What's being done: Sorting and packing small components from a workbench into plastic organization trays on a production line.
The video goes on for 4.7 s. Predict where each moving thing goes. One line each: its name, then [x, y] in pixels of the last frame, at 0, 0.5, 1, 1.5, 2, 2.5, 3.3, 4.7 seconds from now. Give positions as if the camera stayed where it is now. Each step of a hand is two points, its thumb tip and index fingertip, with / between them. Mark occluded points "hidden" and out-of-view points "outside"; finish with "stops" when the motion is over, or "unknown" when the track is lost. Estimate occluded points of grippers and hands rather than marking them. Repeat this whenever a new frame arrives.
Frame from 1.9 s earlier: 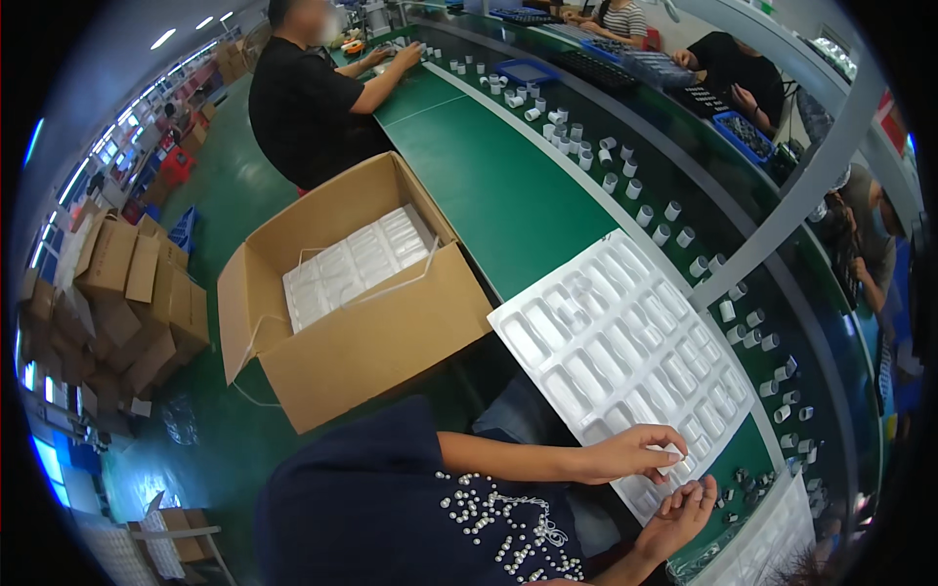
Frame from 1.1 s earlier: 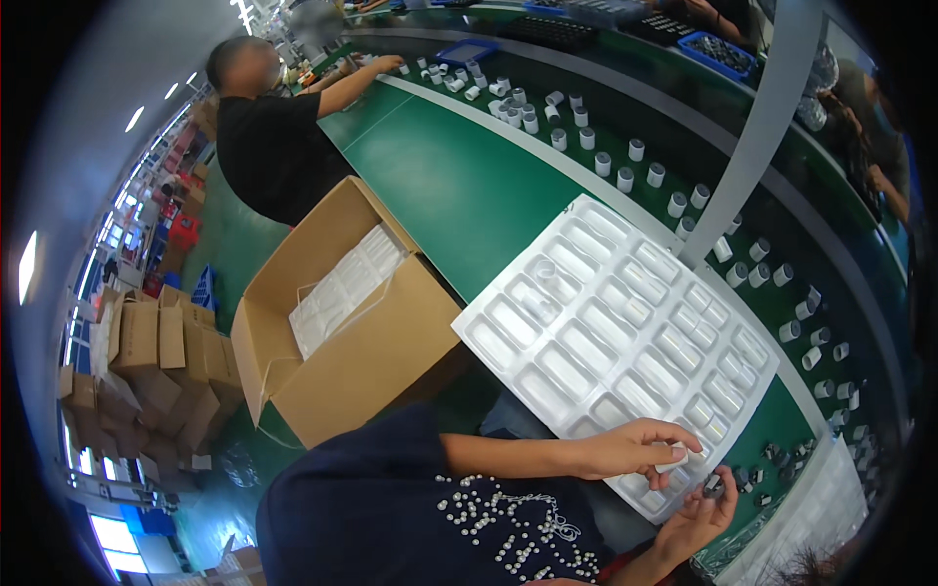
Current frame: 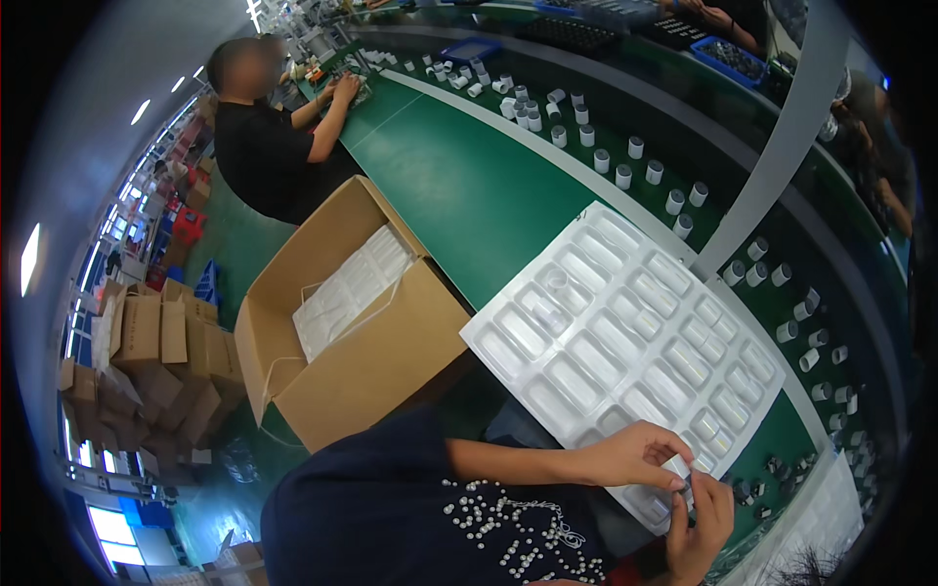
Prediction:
white cylindrical shell: [677, 469] [690, 454] [687, 455] [711, 457] [705, 463] [691, 448] [667, 422] hidden
dark gray plug insert: [687, 492] [697, 468] [688, 469] [723, 473] [709, 484] [696, 474] hidden hidden
left hand: [674, 486]/[695, 459] [686, 462]/[706, 439] [684, 485]/[710, 443] [705, 470]/[727, 443] [699, 472]/[723, 451] [695, 469]/[713, 445] [670, 441]/[681, 416] [662, 490]/[682, 479]
right hand: [684, 494]/[697, 473] [692, 478]/[711, 457] [689, 483]/[705, 459] [714, 476]/[735, 462] [707, 488]/[727, 474] [690, 476]/[707, 462] [652, 458]/[677, 438] [806, 272]/[815, 251]

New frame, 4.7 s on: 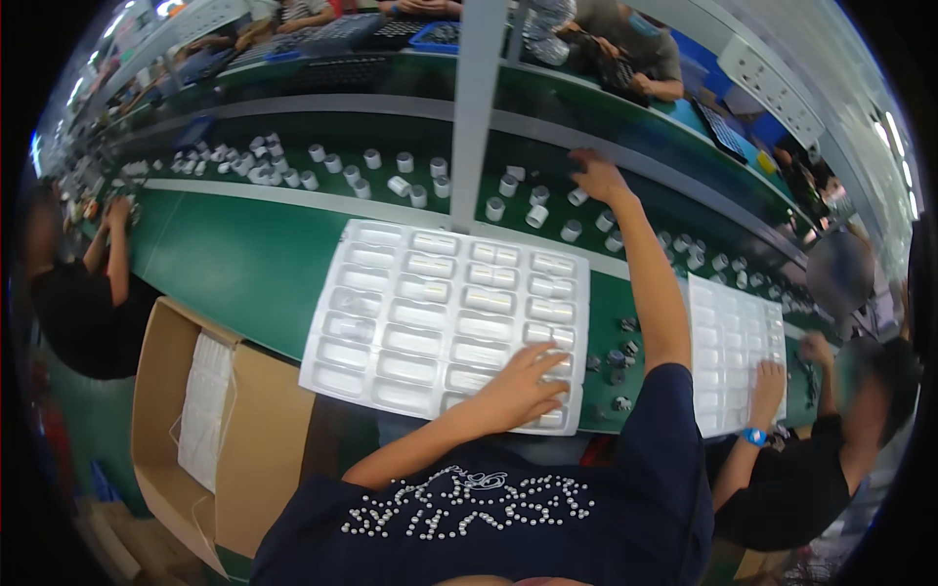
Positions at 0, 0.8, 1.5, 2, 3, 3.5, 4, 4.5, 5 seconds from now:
white cylindrical shell: hidden [501, 349] [493, 355] [511, 358] [498, 325] [509, 333] hidden hidden hidden
dark gray plug insert: hidden [597, 208] [518, 348] [528, 359] [507, 335] [518, 345] hidden hidden hidden
left hand: [557, 405]/[565, 387] [493, 353]/[509, 333] [482, 356]/[498, 335] [507, 361]/[520, 343] [522, 343]/[520, 319] [534, 348]/[529, 325] [509, 317]/[505, 291] stops
right hand: [576, 181]/[577, 161] [605, 196]/[588, 195] [524, 369]/[528, 337] [532, 377]/[535, 347] [522, 353]/[521, 326] [525, 356]/[527, 329] [609, 216]/[613, 202] [610, 218]/[610, 204] [598, 200]/[583, 182]

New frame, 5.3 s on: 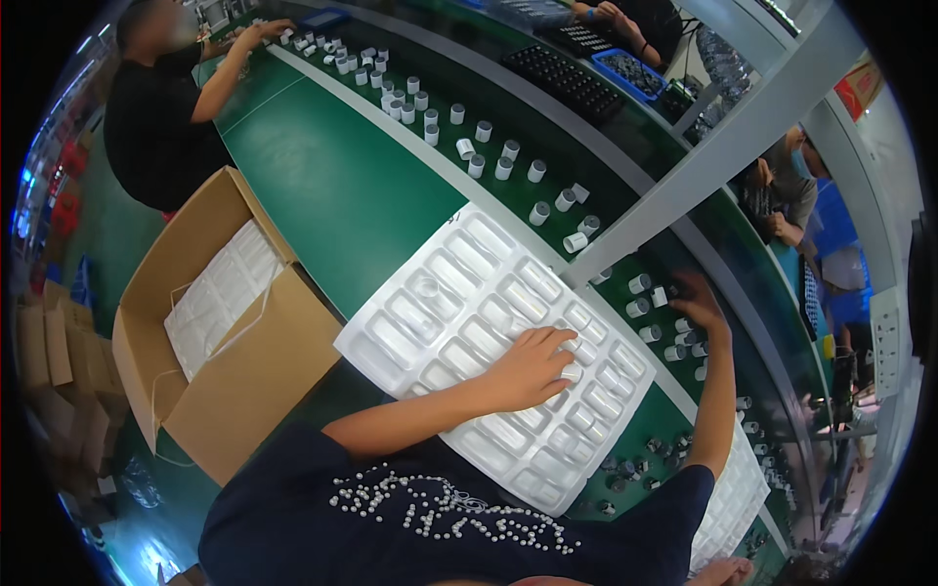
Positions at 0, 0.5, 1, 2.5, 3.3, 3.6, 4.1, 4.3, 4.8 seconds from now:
white cylindrical shell: [570, 374] [573, 365] [576, 409] [553, 440] [685, 372] [671, 357] hidden hidden hidden
dark gray plug insert: hidden [717, 275] [624, 416] [565, 454] [695, 374] [683, 356] hidden hidden hidden
white cylindrical shell: hidden hidden hidden hidden hidden hidden [575, 453] [573, 462] [557, 444]
dark gray plug insert: hidden hidden hidden hidden hidden hidden [663, 447] [665, 448] [614, 444]
left hand: [566, 385]/[573, 364] [567, 375]/[576, 353] [571, 399]/[596, 384] [557, 467]/[573, 433] [596, 459]/[619, 422] [585, 464]/[600, 451] [575, 471]/[593, 455] [579, 464]/[591, 458] [554, 436]/[569, 433]
right hand: [675, 307]/[677, 284] [712, 288]/[715, 272] [644, 413]/[623, 401] [555, 468]/[576, 453] [680, 386]/[694, 377] [671, 361]/[681, 354] [655, 455]/[667, 437] [654, 450]/[665, 436] [620, 453]/[620, 425]

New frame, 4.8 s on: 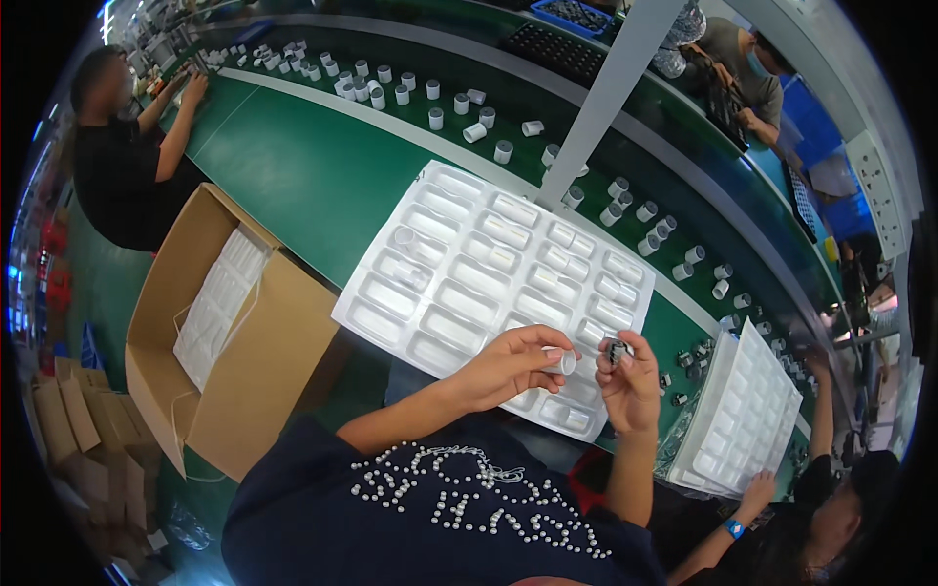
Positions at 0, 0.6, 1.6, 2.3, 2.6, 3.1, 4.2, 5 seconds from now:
white cylindrical shell: [558, 360] [548, 345] [561, 360] [677, 244] [672, 263] hidden hidden hidden
dark gray plug insert: [619, 352] [593, 360] [581, 369] [683, 238] [678, 256] hidden hidden hidden
white cylindrical shell: [481, 249] [481, 249] [481, 249] [506, 264] [517, 270] [533, 279] [563, 363] [562, 359]
dark gray plug insert: hidden hidden hidden [630, 382] [630, 382] [628, 375] [622, 358] [619, 349]
left hand: [554, 352]/[569, 347] [540, 343]/[554, 324] [558, 361]/[575, 348] [552, 295]/[566, 253] [535, 289]/[549, 267] [543, 290]/[552, 267] [555, 363]/[571, 346] [557, 360]/[568, 343]
right hand: [627, 359]/[619, 331] [607, 359]/[591, 336] [566, 376]/[590, 358] [673, 249]/[681, 239] [664, 269]/[676, 259] [616, 387]/[624, 364] [644, 364]/[630, 325] [628, 355]/[615, 333]

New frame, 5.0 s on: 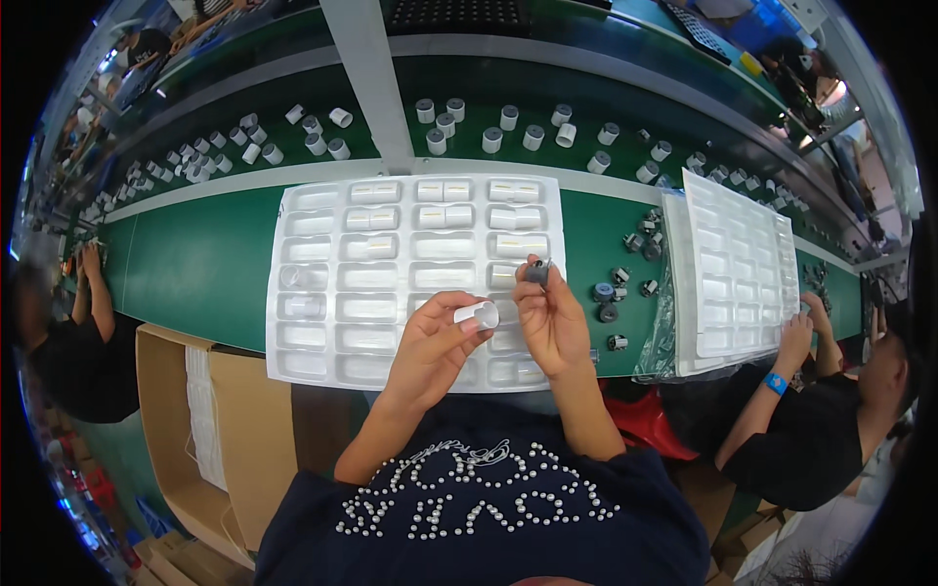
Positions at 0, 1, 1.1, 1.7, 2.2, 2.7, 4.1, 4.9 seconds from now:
white cylindrical shell: [476, 316] [483, 309] [480, 312] [464, 306] [449, 296] [449, 309] hidden hidden
dark gray plug insert: [536, 274] [504, 317] [504, 322] [476, 323] [468, 313] [463, 324] hidden hidden
white cylindrical shell: [381, 246] [381, 246] [381, 246] [381, 246] [381, 246] [381, 246] [345, 271] [463, 304]
dark gray plug insert: hidden hidden hidden hidden hidden hidden [584, 83] [484, 316]
left hand: [469, 322]/[474, 297] [484, 322]/[488, 287] [482, 327]/[485, 290] [484, 330]/[481, 288] [452, 308]/[463, 269] [462, 317]/[473, 283] [340, 269]/[344, 245] [460, 318]/[466, 285]
right hand: [556, 272]/[529, 257] [505, 337]/[513, 305] [507, 339]/[513, 310] [484, 343]/[494, 318] [476, 328]/[476, 297] [474, 334]/[470, 309] [565, 101]/[572, 92] [498, 332]/[496, 299]

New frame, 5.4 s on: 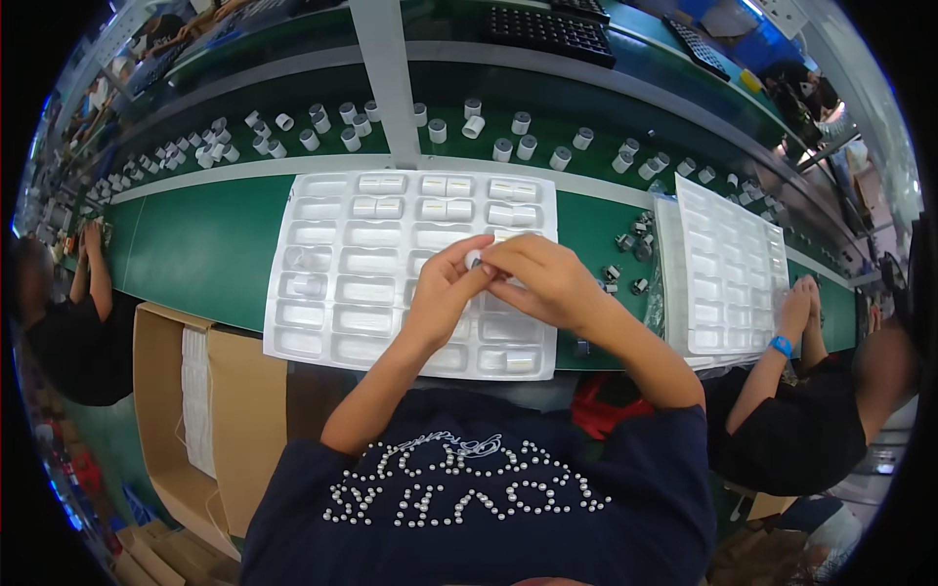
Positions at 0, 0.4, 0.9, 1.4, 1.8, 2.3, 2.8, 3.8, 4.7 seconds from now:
white cylindrical shell: [473, 259] [591, 161] hidden hidden hidden hidden hidden hidden hidden
dark gray plug insert: [481, 265] [597, 151] hidden hidden hidden hidden hidden hidden hidden
white cylindrical shell: [365, 208] [370, 208] [376, 208] [382, 208] [449, 274] [494, 299] [502, 315] [514, 309] [606, 185]
dark gray plug insert: hidden hidden hidden [607, 110] [507, 242] [532, 276] [520, 292] [534, 312] [617, 181]
left hand: [490, 262]/[491, 232] [396, 215]/[388, 180] [384, 230]/[382, 202] [395, 215]/[383, 190] [440, 280]/[449, 253] [484, 298]/[497, 281] [497, 313]/[511, 300] [515, 309]/[528, 289] [535, 371]/[543, 334]
right hand: [499, 283]/[490, 257] [589, 157]/[595, 142] [625, 125]/[644, 122] [620, 108]/[605, 106] [518, 215]/[499, 227] [523, 291]/[519, 265] [517, 306]/[511, 273] [530, 329]/[542, 299] [597, 186]/[612, 173]

